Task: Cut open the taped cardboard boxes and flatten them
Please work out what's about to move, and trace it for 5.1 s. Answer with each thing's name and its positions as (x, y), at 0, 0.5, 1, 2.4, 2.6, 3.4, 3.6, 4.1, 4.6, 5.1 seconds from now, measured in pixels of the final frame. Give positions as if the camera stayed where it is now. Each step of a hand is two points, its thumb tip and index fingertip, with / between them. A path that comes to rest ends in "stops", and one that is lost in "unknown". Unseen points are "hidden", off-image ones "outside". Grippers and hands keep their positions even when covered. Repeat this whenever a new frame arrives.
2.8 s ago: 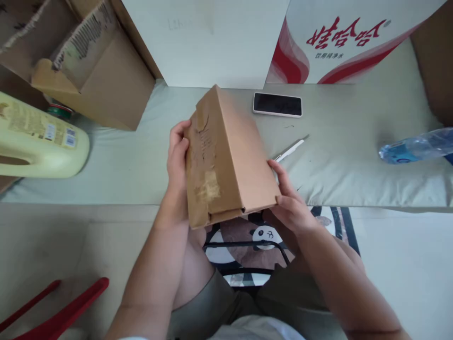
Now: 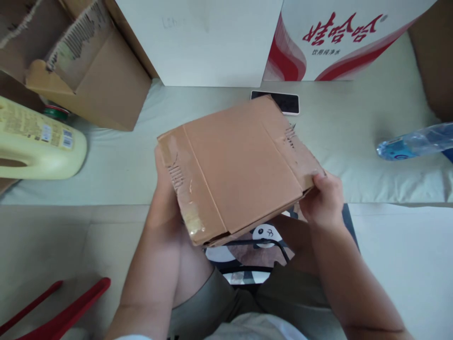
small brown cardboard box: hidden (237, 180) (254, 181) hidden outside (425, 28) stops
small brown cardboard box with torn tape seam: (92, 71) (92, 71) (92, 71) (92, 71) (92, 71) (92, 71) (92, 71) (110, 74) (161, 88) (233, 160)

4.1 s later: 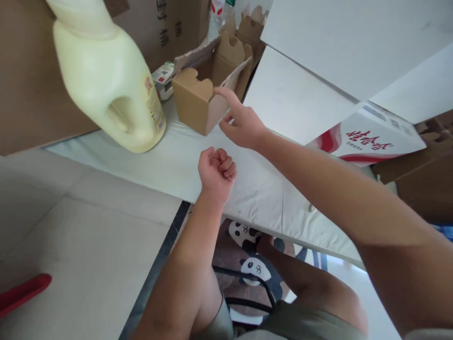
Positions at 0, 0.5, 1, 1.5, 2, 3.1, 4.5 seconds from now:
small brown cardboard box with torn tape seam: (207, 87) (240, 114) (280, 189) (271, 189) (267, 193) (272, 179) (277, 166)
left hand: (213, 148)/(218, 162) (183, 152)/(191, 161) (274, 149)/(274, 151) unknown
right hand: (223, 126)/(215, 92) (269, 134)/(269, 118) (323, 213)/(337, 188) (331, 220)/(369, 199) (338, 225)/(329, 216) (319, 215)/(312, 211) (319, 210)/(314, 200)

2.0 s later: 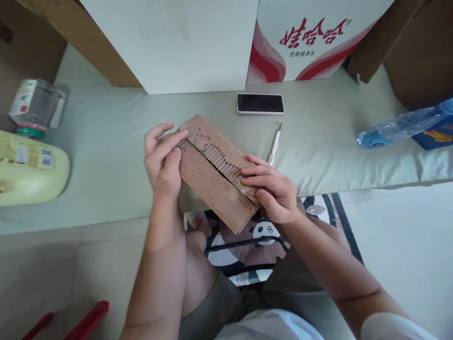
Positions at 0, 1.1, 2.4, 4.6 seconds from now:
small brown cardboard box with torn tape seam: (218, 172) (217, 155) (225, 135) (228, 140)
right hand: (257, 191)/(238, 186) (250, 182)/(244, 179) (252, 175)/(248, 164) (258, 178)/(252, 160)

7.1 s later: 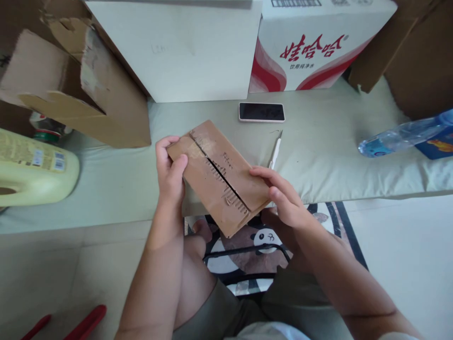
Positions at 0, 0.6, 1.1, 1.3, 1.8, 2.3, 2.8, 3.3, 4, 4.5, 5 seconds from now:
white utility knife: (275, 152) (275, 152) (274, 154) (274, 156) (282, 158) (276, 191) hidden (229, 185) (235, 188) (240, 199) (260, 204)
left hand: (187, 154)/(176, 142) (186, 152)/(176, 143) (185, 156)/(176, 143) (185, 157)/(177, 144) (186, 156)/(178, 144) (187, 155)/(178, 144) (193, 156)/(186, 144) stops
right hand: (262, 186)/(246, 176) (267, 174)/(266, 169) (270, 170)/(269, 154) (275, 170)/(268, 157) (287, 171)/(292, 168) (283, 209)/(274, 192) (251, 202)/(239, 190) (240, 192)/(229, 181) (244, 191)/(233, 183) (252, 196)/(242, 196) (267, 190)/(256, 199)

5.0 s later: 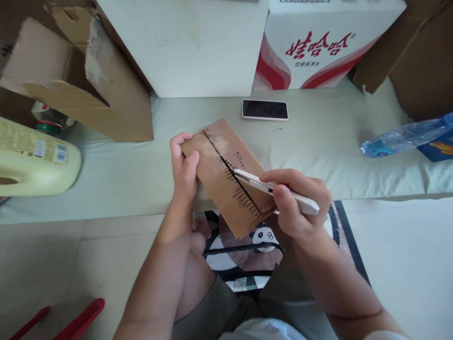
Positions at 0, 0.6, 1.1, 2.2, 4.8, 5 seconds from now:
small brown cardboard box with torn tape seam: (228, 177) (230, 177) (231, 178) (231, 178) (230, 161) (231, 161)
white utility knife: (273, 190) (311, 204) (298, 178) (296, 151) (285, 143) (285, 143)
right hand: (272, 184)/(260, 193) (334, 186)/(300, 211) (378, 159)/(312, 179) (306, 158)/(293, 155) (267, 165)/(266, 153) (269, 165)/(267, 153)

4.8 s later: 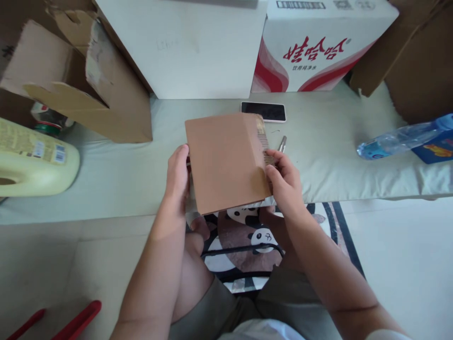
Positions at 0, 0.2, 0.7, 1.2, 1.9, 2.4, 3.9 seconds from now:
small brown cardboard box with torn tape seam: (228, 162) (229, 162) (234, 161) (234, 160) (231, 161) (226, 159) (236, 154)
right hand: (264, 167)/(263, 154) (266, 166)/(264, 155) (269, 165)/(266, 155) (268, 166)/(265, 155) (269, 165)/(266, 155) (276, 162)/(275, 154) (266, 166)/(264, 158)

